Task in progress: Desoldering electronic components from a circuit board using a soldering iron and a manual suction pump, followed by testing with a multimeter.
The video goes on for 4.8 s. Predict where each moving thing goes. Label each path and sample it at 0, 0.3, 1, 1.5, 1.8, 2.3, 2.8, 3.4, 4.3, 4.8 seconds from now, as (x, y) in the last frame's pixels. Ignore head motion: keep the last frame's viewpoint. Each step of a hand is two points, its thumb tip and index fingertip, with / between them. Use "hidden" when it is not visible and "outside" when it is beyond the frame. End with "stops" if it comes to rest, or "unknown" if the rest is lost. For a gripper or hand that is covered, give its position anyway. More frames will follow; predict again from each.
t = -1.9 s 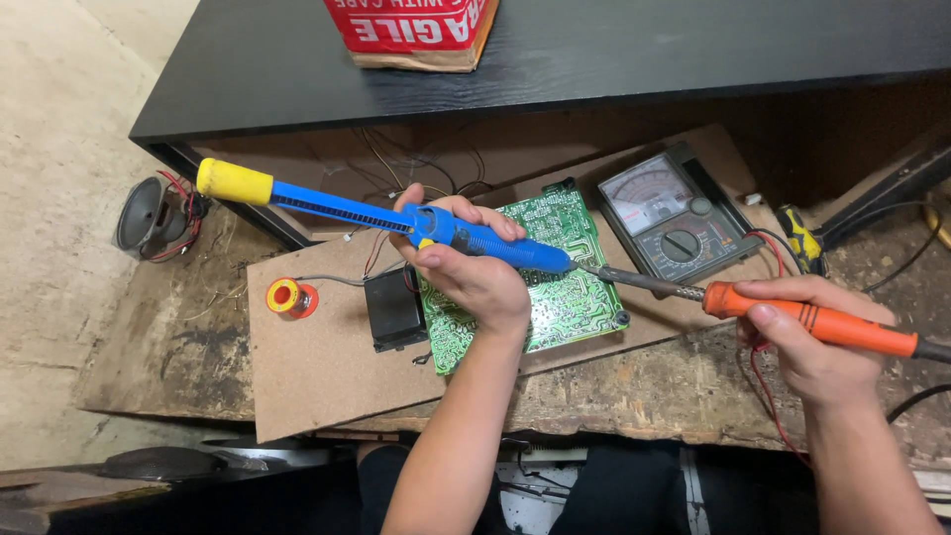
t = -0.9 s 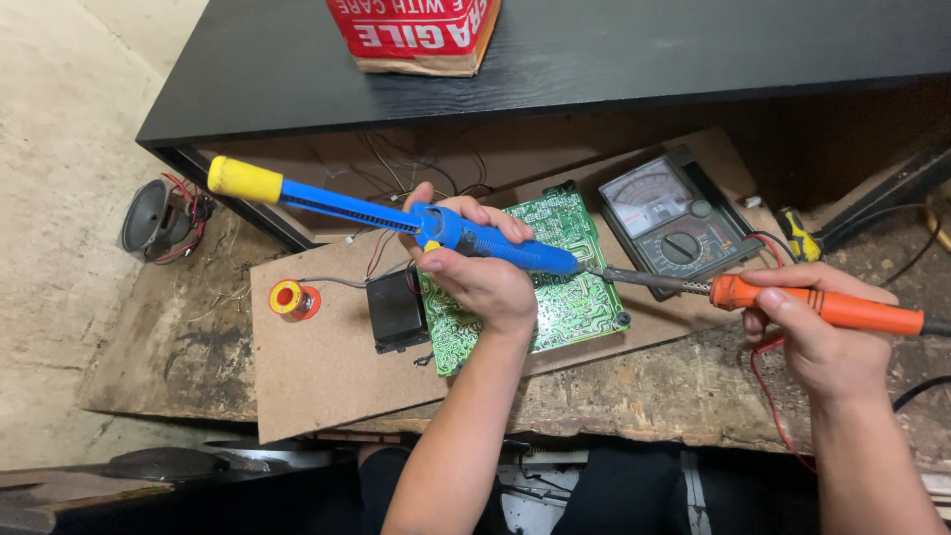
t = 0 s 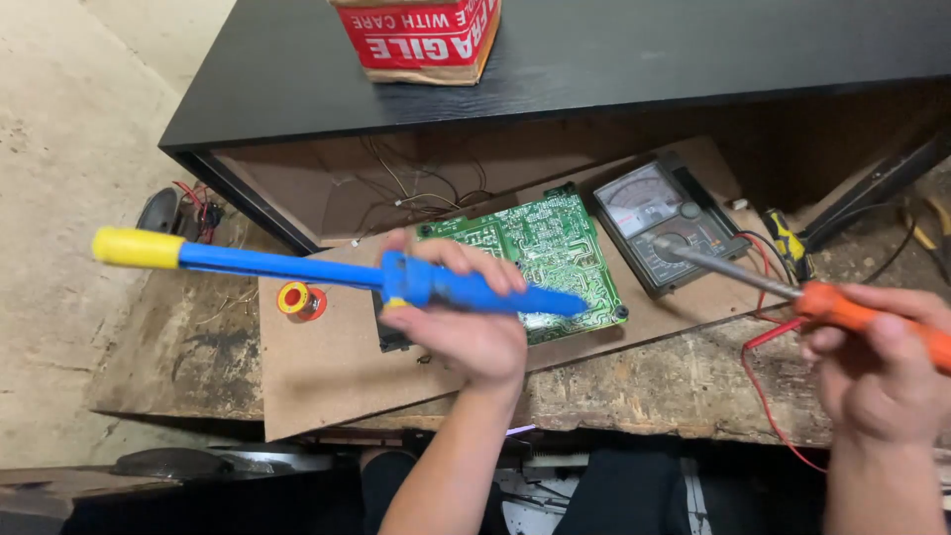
blue and yellow desoldering pump: (398, 279) (675, 485) (746, 506) (382, 243) (402, 203) (431, 200) (435, 201) stops
orange-handled soldering iron: (832, 306) (890, 338) (873, 418) (763, 295) (752, 295) (736, 320) (724, 345) (708, 355) (723, 342) (724, 344)
left hand: (384, 321)/(409, 236) (657, 503)/(663, 472) (797, 525)/(770, 482) (351, 273)/(388, 204) (381, 228)/(406, 170) (415, 224)/(432, 169) (420, 226)/(436, 173) stops
right hand: (875, 321)/(852, 297) (887, 338)/(864, 334) (802, 442)/(768, 437) (790, 301)/(783, 276) (774, 300)/(765, 278) (754, 339)/(751, 315) (727, 363)/(734, 335) (709, 379)/(715, 350) (730, 359)/(738, 332) (728, 361)/(740, 333)

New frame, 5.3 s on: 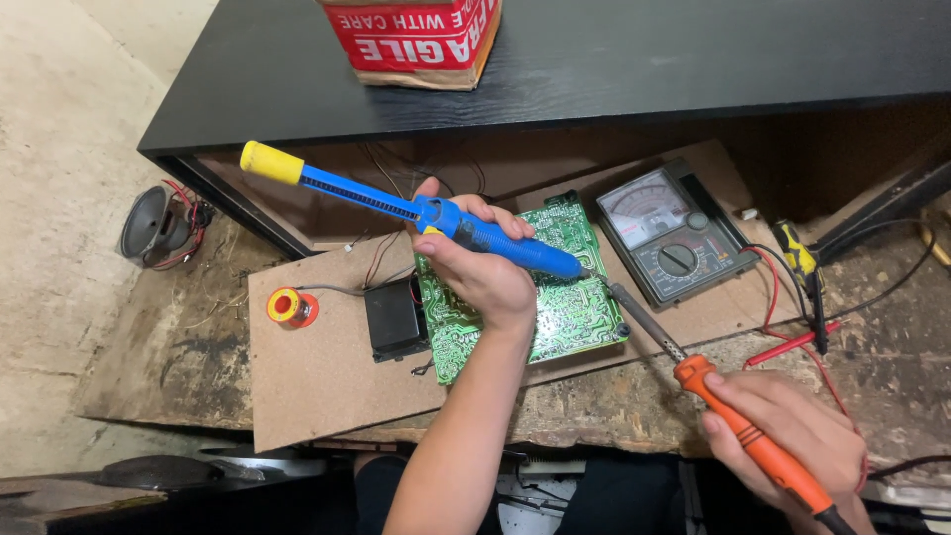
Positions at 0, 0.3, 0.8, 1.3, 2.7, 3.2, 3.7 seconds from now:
orange-handled soldering iron: (707, 386) (704, 391) (706, 388) (713, 382) (738, 344) (734, 349) (726, 350)
right hand: (706, 413)/(712, 384) (699, 415)/(706, 390) (705, 413)/(713, 381) (707, 414)/(720, 383) (751, 361)/(756, 331) (742, 370)/(746, 338) (731, 374)/(738, 339)

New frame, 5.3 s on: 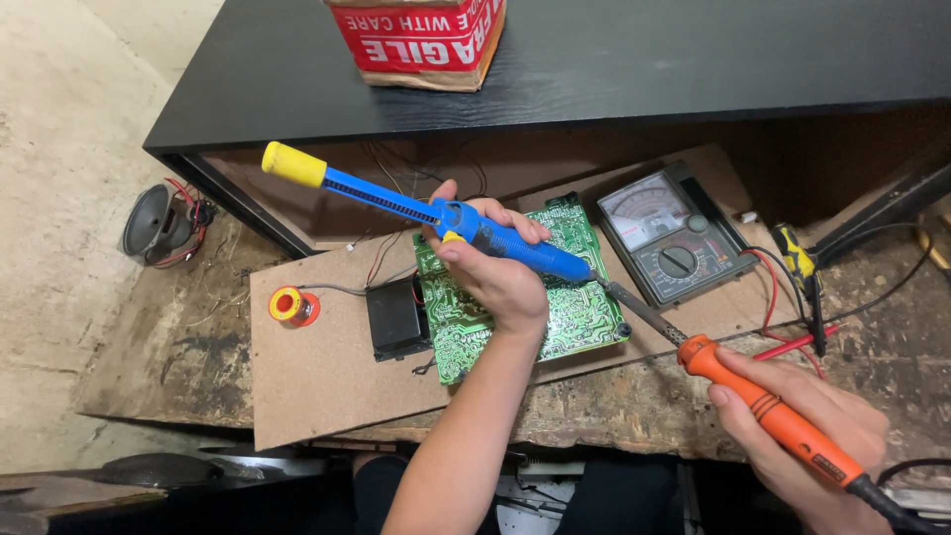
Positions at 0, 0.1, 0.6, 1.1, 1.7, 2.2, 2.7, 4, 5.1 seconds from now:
blue and yellow desoldering pump: (452, 220) (453, 220) (444, 226) (693, 533) outside (352, 338) (381, 243) (464, 219) (469, 217)
orange-handled soldering iron: (713, 366) (713, 365) (761, 367) (940, 391) (913, 483) outside (905, 328) (763, 284) (767, 293)
left hand: (442, 251)/(452, 190) (446, 253)/(455, 192) (431, 250)/(450, 195) outside/(703, 524) (724, 522)/(717, 519) (345, 379)/(354, 299) (365, 286)/(384, 198) (472, 248)/(466, 189) (483, 243)/(475, 190)
right hand: (714, 385)/(724, 352) (715, 386)/(725, 350) (779, 385)/(789, 351) outside/(916, 404) outside outside outside/(932, 318) (797, 276)/(782, 267) (799, 284)/(797, 273)

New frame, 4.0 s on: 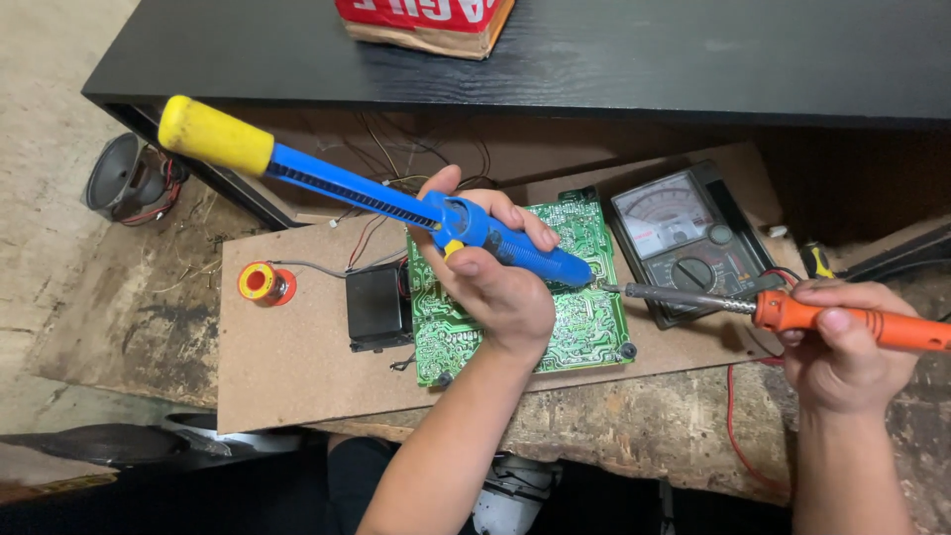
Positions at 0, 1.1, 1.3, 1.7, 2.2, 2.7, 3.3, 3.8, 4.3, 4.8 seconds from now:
blue and yellow desoldering pump: (452, 220) (458, 218) (460, 218) (457, 216) (460, 221) (454, 237) (472, 246) (495, 342) outside outside
orange-handled soldering iron: (788, 314) (791, 323) (793, 310) (792, 282) (791, 295) (789, 293) (789, 294) outside outside outside
left hand: (457, 260)/(460, 180) (471, 256)/(470, 183) (469, 257)/(472, 185) (470, 255)/(469, 185) (471, 265)/(475, 187) (453, 292)/(472, 193) (473, 294)/(494, 220) (516, 382)/(548, 375) outside outside
right hand: (829, 311)/(812, 296) (830, 319)/(827, 305) (839, 288)/(838, 297) (850, 239)/(835, 261) (862, 263)/(844, 284) (853, 261)/(836, 285) (854, 264)/(861, 291) outside unknown

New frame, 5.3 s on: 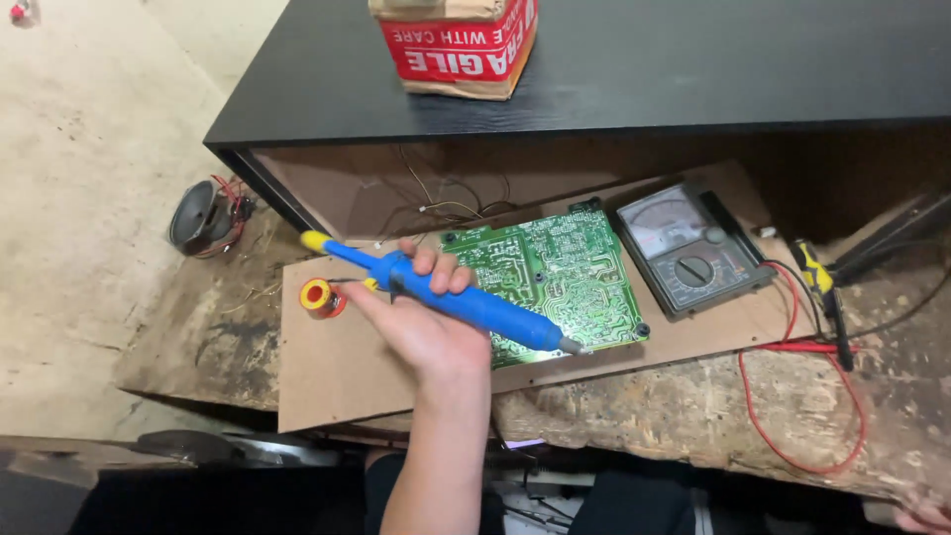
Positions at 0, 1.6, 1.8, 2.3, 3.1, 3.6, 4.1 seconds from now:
blue and yellow desoldering pump: (423, 285) (442, 215) (449, 219) (463, 219) stops
orange-handled soldering iron: hidden (921, 314) (808, 275) (769, 281) (762, 300) (762, 276) (756, 263)
left hand: (345, 285)/(406, 250) (423, 232)/(444, 192) (438, 235)/(452, 196) (456, 238)/(464, 197) (467, 238)/(472, 197) stops
right hand: (950, 509)/(899, 486) (932, 322)/(887, 312) (850, 266)/(839, 266) (796, 266)/(797, 273) (773, 289)/(793, 283) (777, 251)/(790, 274) (772, 230)/(786, 253)

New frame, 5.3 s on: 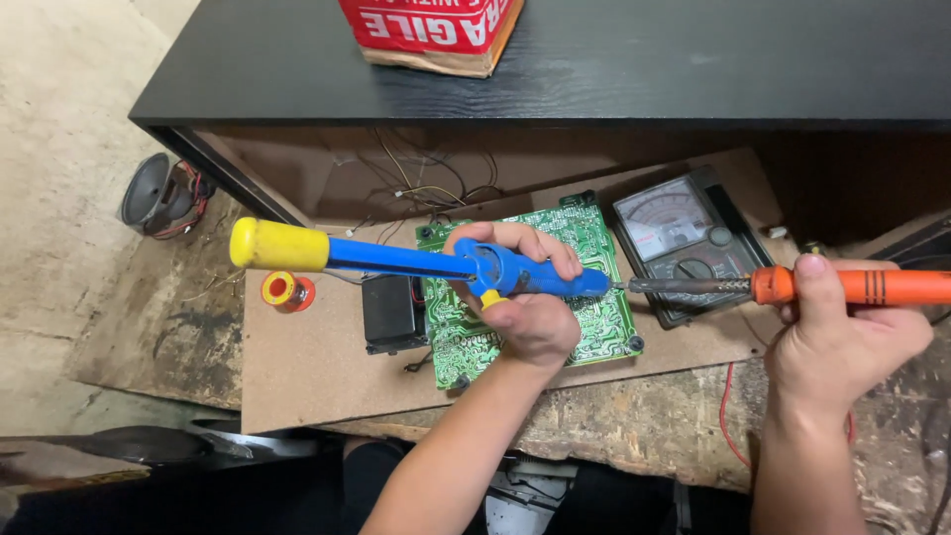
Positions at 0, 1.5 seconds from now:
left hand: (489, 323)/(497, 238) (621, 441)/(605, 400)
right hand: (814, 249)/(817, 283) outside/(937, 490)

